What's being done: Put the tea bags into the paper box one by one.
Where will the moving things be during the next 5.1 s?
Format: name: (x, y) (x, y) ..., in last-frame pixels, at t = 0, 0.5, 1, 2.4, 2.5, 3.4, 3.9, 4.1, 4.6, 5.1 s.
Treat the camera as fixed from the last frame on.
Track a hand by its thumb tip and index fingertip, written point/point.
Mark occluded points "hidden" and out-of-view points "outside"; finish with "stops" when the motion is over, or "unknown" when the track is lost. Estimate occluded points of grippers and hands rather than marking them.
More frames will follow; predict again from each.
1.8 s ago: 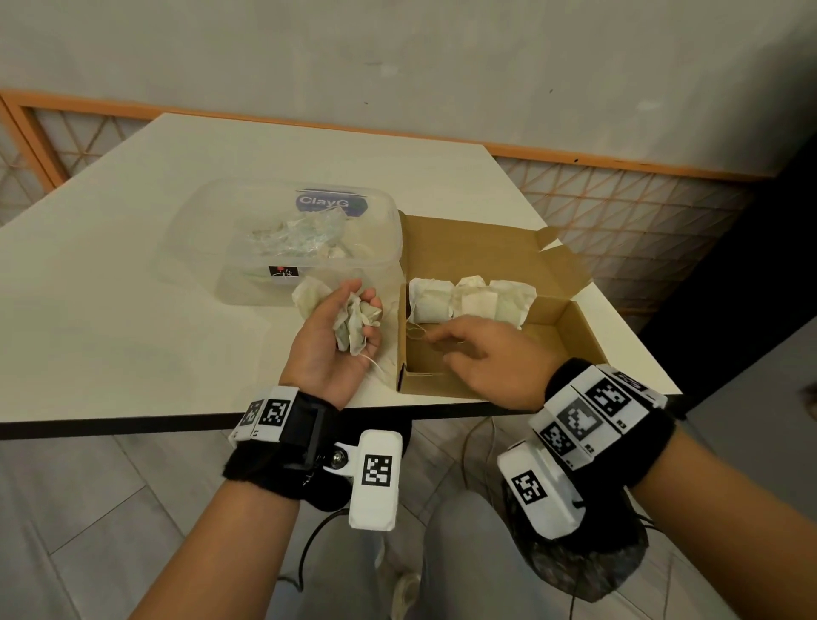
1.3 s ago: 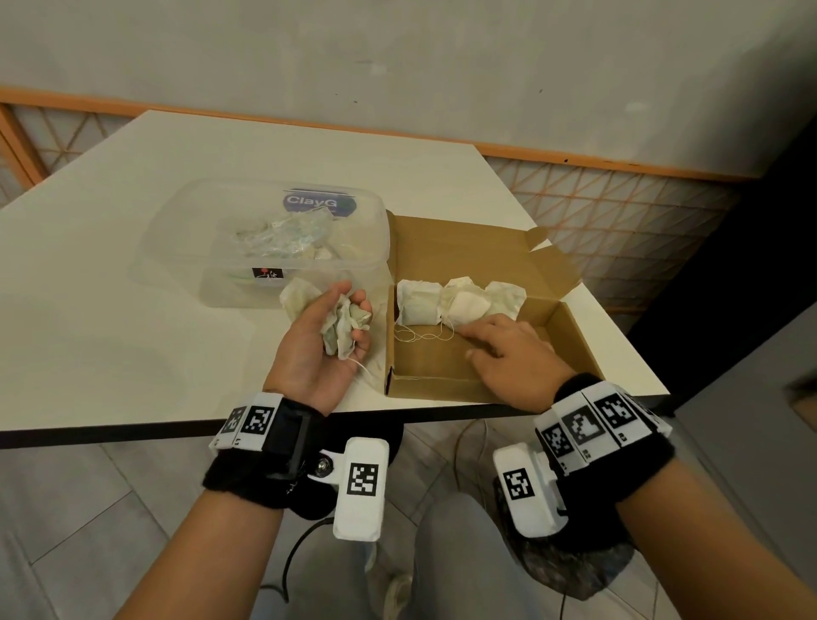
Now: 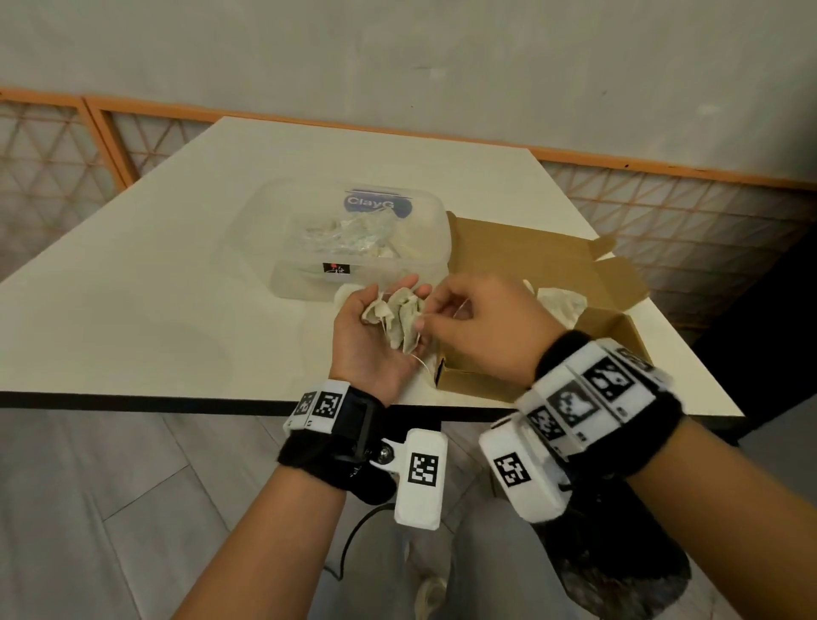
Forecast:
bunch of tea bags: (393, 317) (409, 306) (486, 312) (406, 312) (406, 313) (429, 319) (457, 299) (472, 293) (491, 293) (461, 294)
white tea bag: hidden (443, 276) (491, 263) (472, 312) (471, 310) (486, 307) stops
white tea bag: hidden hidden hidden hidden hidden (435, 292) (472, 264) (487, 253) (543, 259) (560, 339)
left hand: (381, 285)/(422, 277) (417, 285)/(427, 274) (524, 282)/(513, 272) (421, 282)/(422, 285) (422, 283)/(423, 286) (434, 232)/(473, 271) (471, 213)/(501, 257) (483, 191)/(521, 249) (522, 248)/(524, 252) (477, 245)/(488, 250)
right hand: (413, 318)/(423, 316) (452, 283)/(449, 276) (531, 279)/(531, 261) (474, 302)/(470, 293) (476, 290)/(476, 283) (429, 266)/(436, 238) (491, 244)/(508, 264) (485, 260)/(504, 272) (553, 243)/(557, 249) (559, 316)/(558, 315)

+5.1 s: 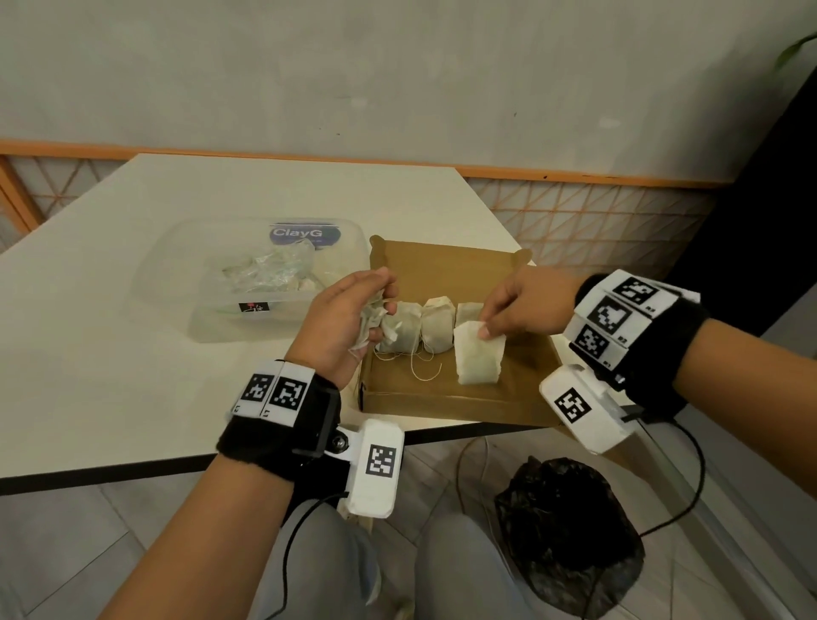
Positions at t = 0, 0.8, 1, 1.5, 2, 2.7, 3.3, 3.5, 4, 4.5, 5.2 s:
bunch of tea bags: (377, 322) (378, 315) (384, 316) (411, 331) (429, 340) (407, 335) (421, 349) (417, 352) (393, 337) stops
white tea bag: (479, 353) (467, 373) (467, 374) (471, 348) (481, 322) (471, 341) (463, 325) (467, 333) (480, 343) (482, 333) (475, 335)
left hand: (387, 272)/(397, 277) (384, 259)/(403, 271) (392, 261)/(406, 272) (439, 300)/(437, 286) (470, 316)/(462, 308) (433, 299)/(431, 298) (463, 324)/(452, 321) (460, 328)/(454, 320) (429, 307)/(426, 303) stops
right hand: (475, 331)/(475, 330) (482, 379)/(480, 361) (492, 387)/(468, 372) (482, 338)/(477, 334) (469, 305)/(472, 306) (474, 317)/(482, 321) (453, 312)/(453, 279) (457, 314)/(458, 307) (476, 327)/(476, 324) (493, 311)/(503, 300) (493, 355)/(483, 349)

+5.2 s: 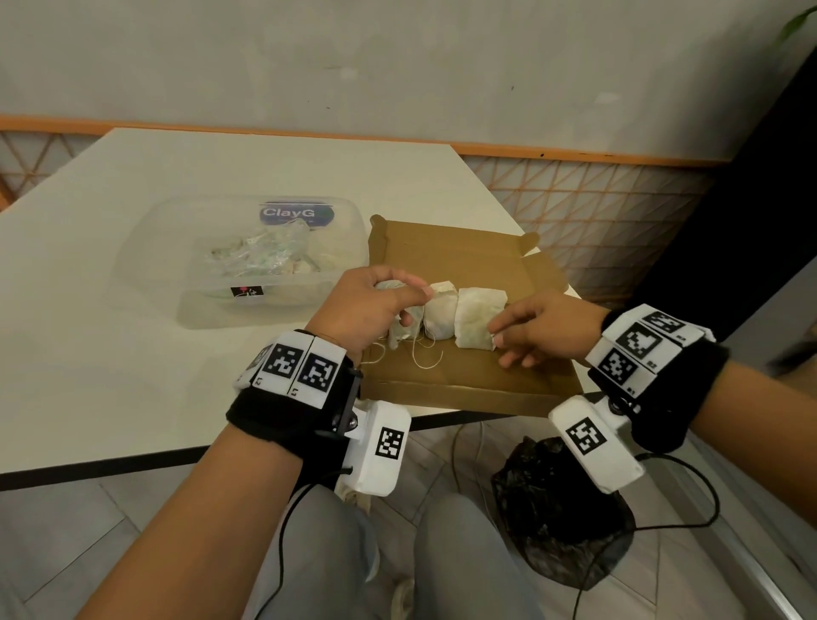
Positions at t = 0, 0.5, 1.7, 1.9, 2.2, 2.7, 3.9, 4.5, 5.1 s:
bunch of tea bags: (397, 320) (366, 303) (410, 332) (410, 336) (415, 336) (404, 318) (398, 300) hidden hidden
white tea bag: hidden hidden (455, 284) (468, 273) (461, 281) (475, 353) hidden (472, 333) (472, 333)
white tea bag: hidden hidden hidden hidden hidden hidden (405, 321) (436, 297) (442, 268)
left hand: (432, 293)/(429, 290) (377, 256)/(388, 261) (451, 278)/(448, 290) (450, 275)/(446, 288) (463, 295)/(456, 293) (419, 258)/(421, 273) (392, 251)/(409, 267) (398, 284)/(394, 261) (448, 275)/(436, 283)
right hand: (497, 338)/(487, 332) (490, 310)/(488, 302) (466, 286)/(467, 282) (485, 264)/(486, 267) (471, 270)/(470, 269) (475, 336)/(474, 334) (411, 318)/(426, 321) (453, 302)/(450, 287) (444, 261)/(443, 240)

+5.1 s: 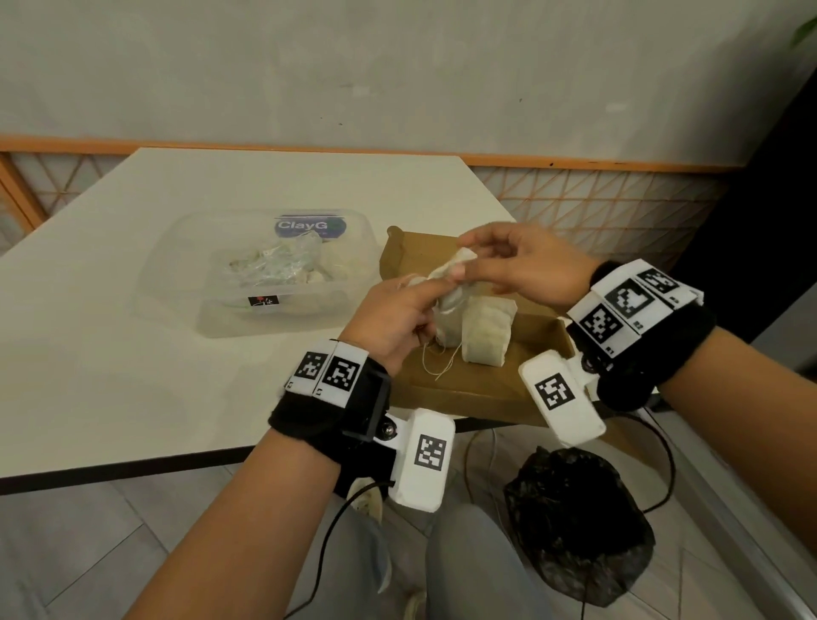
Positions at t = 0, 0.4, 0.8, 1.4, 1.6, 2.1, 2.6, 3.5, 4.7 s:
white tea bag: (451, 277) (429, 274) (389, 341) (408, 334) stops
white tea bag: hidden hidden hidden (325, 320) (347, 302) (406, 306) (428, 282) (441, 297) (448, 356)
left hand: (456, 284)/(444, 292) (406, 268)/(400, 280) (356, 280)/(375, 290) (322, 263)/(362, 286) (328, 267)/(362, 279) (397, 280)/(400, 266) (417, 276)/(418, 269) (434, 281)/(441, 277) (376, 341)/(381, 300)
right hand: (452, 270)/(451, 250) (443, 260)/(447, 268) (397, 317)/(400, 321) (412, 270)/(411, 266) (374, 288)/(394, 308) (410, 309)/(419, 306) (426, 292)/(427, 290) (442, 271)/(438, 257) (445, 332)/(443, 327)

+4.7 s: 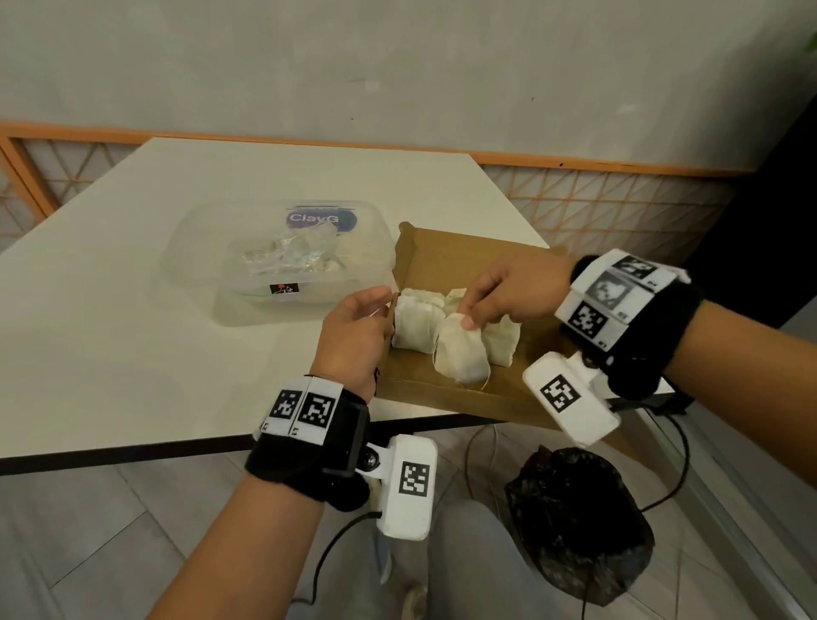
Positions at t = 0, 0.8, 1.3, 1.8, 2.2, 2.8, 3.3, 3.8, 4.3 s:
white tea bag: (461, 349) (459, 335) (457, 332) (464, 338) (474, 340) (473, 342) (463, 327) stops
left hand: (388, 333)/(394, 293) (389, 336)/(397, 296) (416, 251)/(425, 235) (451, 318)/(440, 317) (451, 323)/(447, 333) (392, 289)/(401, 272) (405, 338)/(397, 297) (412, 334)/(402, 302) (404, 335)/(403, 299)
right hand: (457, 326)/(456, 321) (467, 306)/(457, 310) (456, 326)/(468, 311) (476, 338)/(485, 343) (498, 340)/(502, 337) (492, 343)/(490, 333) (501, 311)/(491, 308) (469, 355)/(454, 344) (499, 346)/(490, 362)

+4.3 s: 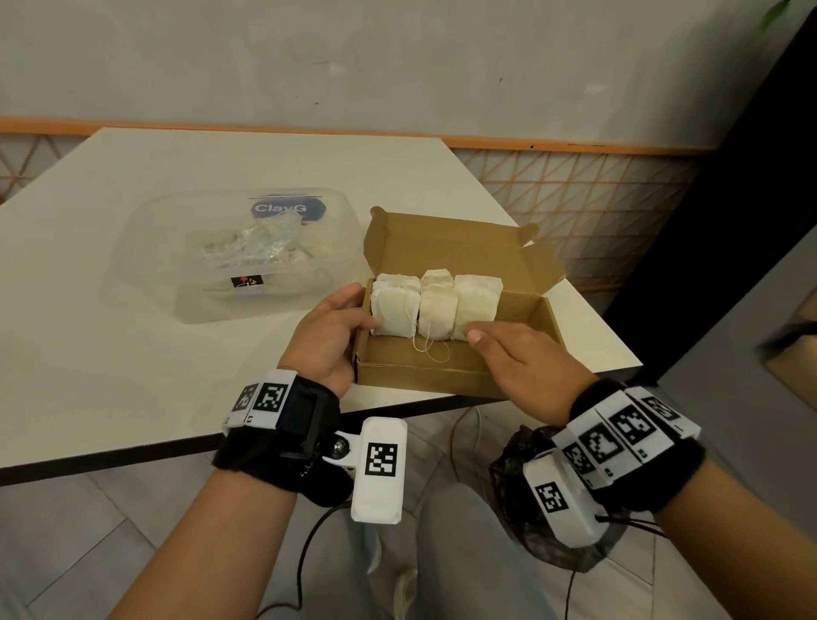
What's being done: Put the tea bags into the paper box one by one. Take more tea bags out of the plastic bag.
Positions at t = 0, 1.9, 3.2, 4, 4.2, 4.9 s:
clear plastic bag: (255, 242) (242, 255) (253, 247) (253, 244) (256, 245) (250, 239)
bunch of tea bags: hidden hidden (248, 214) (234, 201) (217, 202) (213, 188)
left hand: (376, 324)/(375, 287) (210, 247)/(196, 253) (234, 208)/(240, 240) (253, 223)/(242, 186) (218, 208)/(223, 193) (246, 194)/(236, 186)
right hand: (472, 330)/(464, 346) (234, 243)/(256, 238) (247, 214)/(238, 193) (225, 198)/(229, 189) (236, 232)/(227, 199) (230, 179)/(243, 143)

